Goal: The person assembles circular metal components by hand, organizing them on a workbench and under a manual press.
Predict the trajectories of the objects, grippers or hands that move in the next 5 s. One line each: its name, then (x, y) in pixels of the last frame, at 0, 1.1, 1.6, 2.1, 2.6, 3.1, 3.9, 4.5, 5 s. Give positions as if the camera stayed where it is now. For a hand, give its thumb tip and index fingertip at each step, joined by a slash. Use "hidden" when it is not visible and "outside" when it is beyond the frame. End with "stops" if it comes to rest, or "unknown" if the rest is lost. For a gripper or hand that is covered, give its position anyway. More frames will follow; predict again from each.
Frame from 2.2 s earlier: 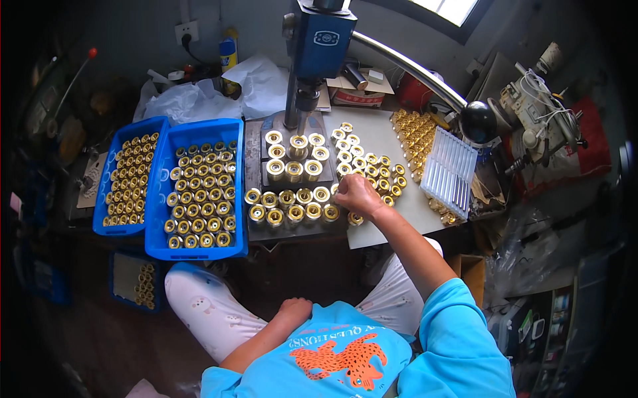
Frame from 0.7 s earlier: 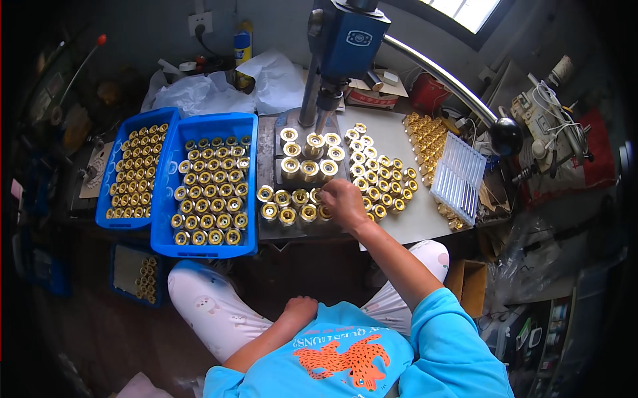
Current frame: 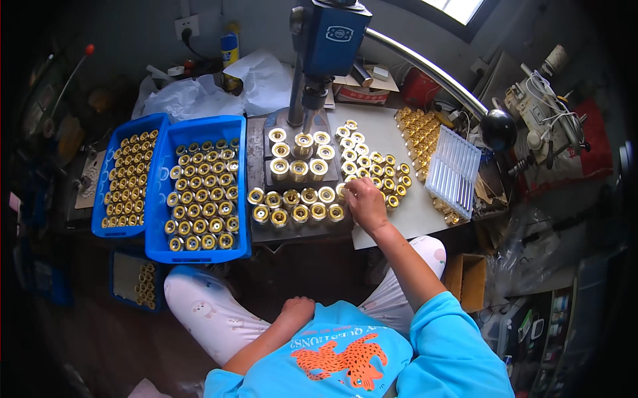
small steel gauge pin: (344, 188) (315, 195) (340, 188) (460, 196) (467, 206) (467, 202) (443, 193) (417, 184) (291, 203)
left hand: (308, 309)/(308, 306) (308, 309)/(308, 306) (307, 308)/(308, 305) (302, 307)/(302, 308) (300, 311)/(297, 310) (299, 311)/(296, 311) (300, 314)/(297, 314) (308, 314)/(307, 312) (311, 312)/(310, 308)
right hand: (345, 191)/(348, 189) (317, 205)/(314, 199) (347, 196)/(342, 186) (457, 199)/(459, 193) (467, 211)/(469, 203) (466, 211)/(467, 201) (453, 195)/(455, 185) (416, 188)/(421, 179) (293, 209)/(296, 193)

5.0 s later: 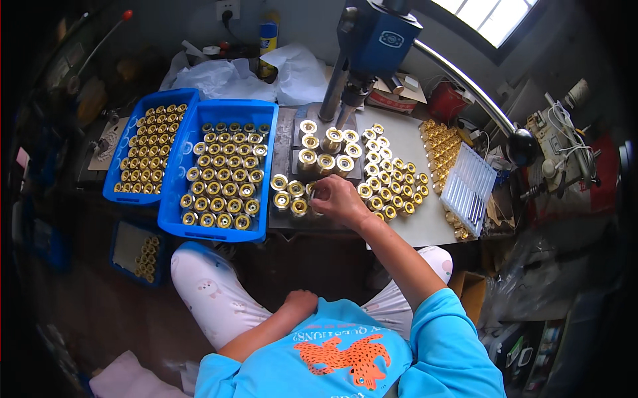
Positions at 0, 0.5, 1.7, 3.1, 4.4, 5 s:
small steel gauge pin: (312, 194) (313, 191) (304, 206) hidden (474, 222) (475, 219)
right hand: (313, 200)/(319, 185) (311, 199)/(318, 187) (306, 212)/(311, 203) (316, 140)/(318, 139) (473, 223)/(475, 223) (475, 221)/(479, 218)

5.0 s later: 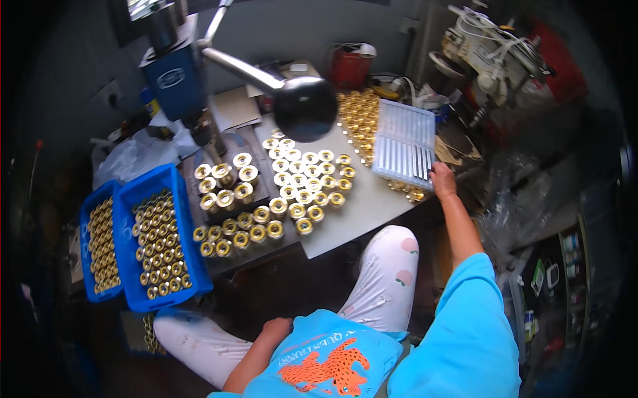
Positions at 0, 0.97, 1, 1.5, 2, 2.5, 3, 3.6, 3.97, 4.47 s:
small steel gauge pin: (431, 172) (435, 168) (434, 168) (432, 175) (220, 209) hidden hidden hidden hidden (177, 279)
right hand: (432, 174)/(434, 170) (436, 171)/(438, 167) (436, 171)/(438, 167) (431, 174)/(434, 173) (227, 208)/(223, 205) (210, 162)/(211, 161) (213, 162)/(215, 162) (213, 172)/(216, 167) (205, 175)/(205, 170) (178, 276)/(181, 274)

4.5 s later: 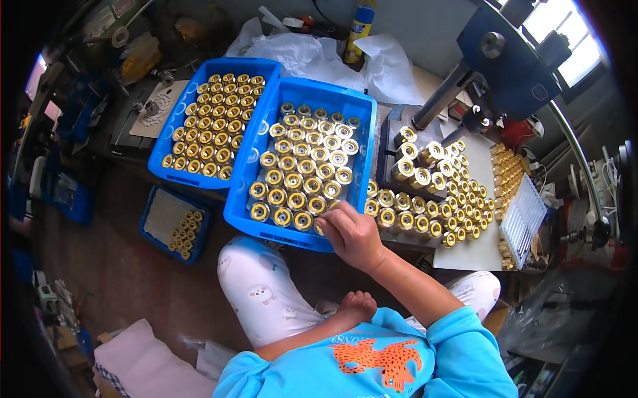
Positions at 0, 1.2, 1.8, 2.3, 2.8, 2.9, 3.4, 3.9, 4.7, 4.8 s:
bunch of brass fittings: (210, 161) (218, 158) (218, 160) (219, 160) (217, 159) (213, 156) (292, 99) (335, 134) hidden hidden
left hand: (367, 310)/(365, 308) (381, 300)/(382, 293) (388, 303)/(388, 296) (388, 303)/(388, 296) (391, 305)/(391, 298) (390, 307)/(391, 300) (384, 308)/(386, 301) (385, 308)/(387, 301) (389, 307)/(389, 301) (390, 306)/(390, 300)
right hand: (323, 221)/(329, 221) (231, 170)/(212, 151) (235, 170)/(212, 159) (233, 170)/(214, 172) (229, 170)/(212, 168) (225, 166)/(209, 164) (311, 117)/(292, 108) (354, 145)/(335, 142) (247, 140)/(234, 130) (231, 146)/(217, 136)

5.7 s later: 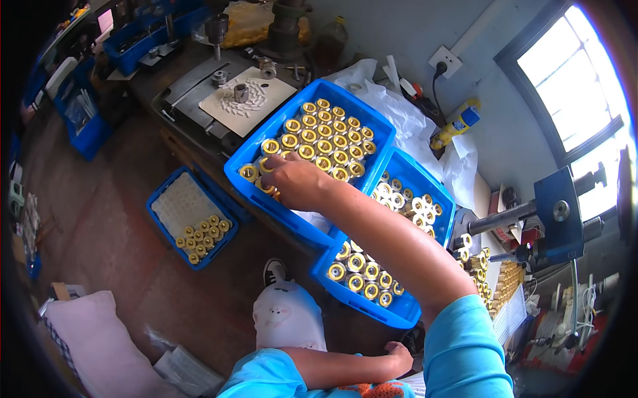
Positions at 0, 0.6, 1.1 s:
bunch of brass fittings: (282, 175) (348, 157) (413, 196)
right hand: (281, 193)/(264, 186) (352, 175)/(339, 153) (414, 210)/(403, 198)

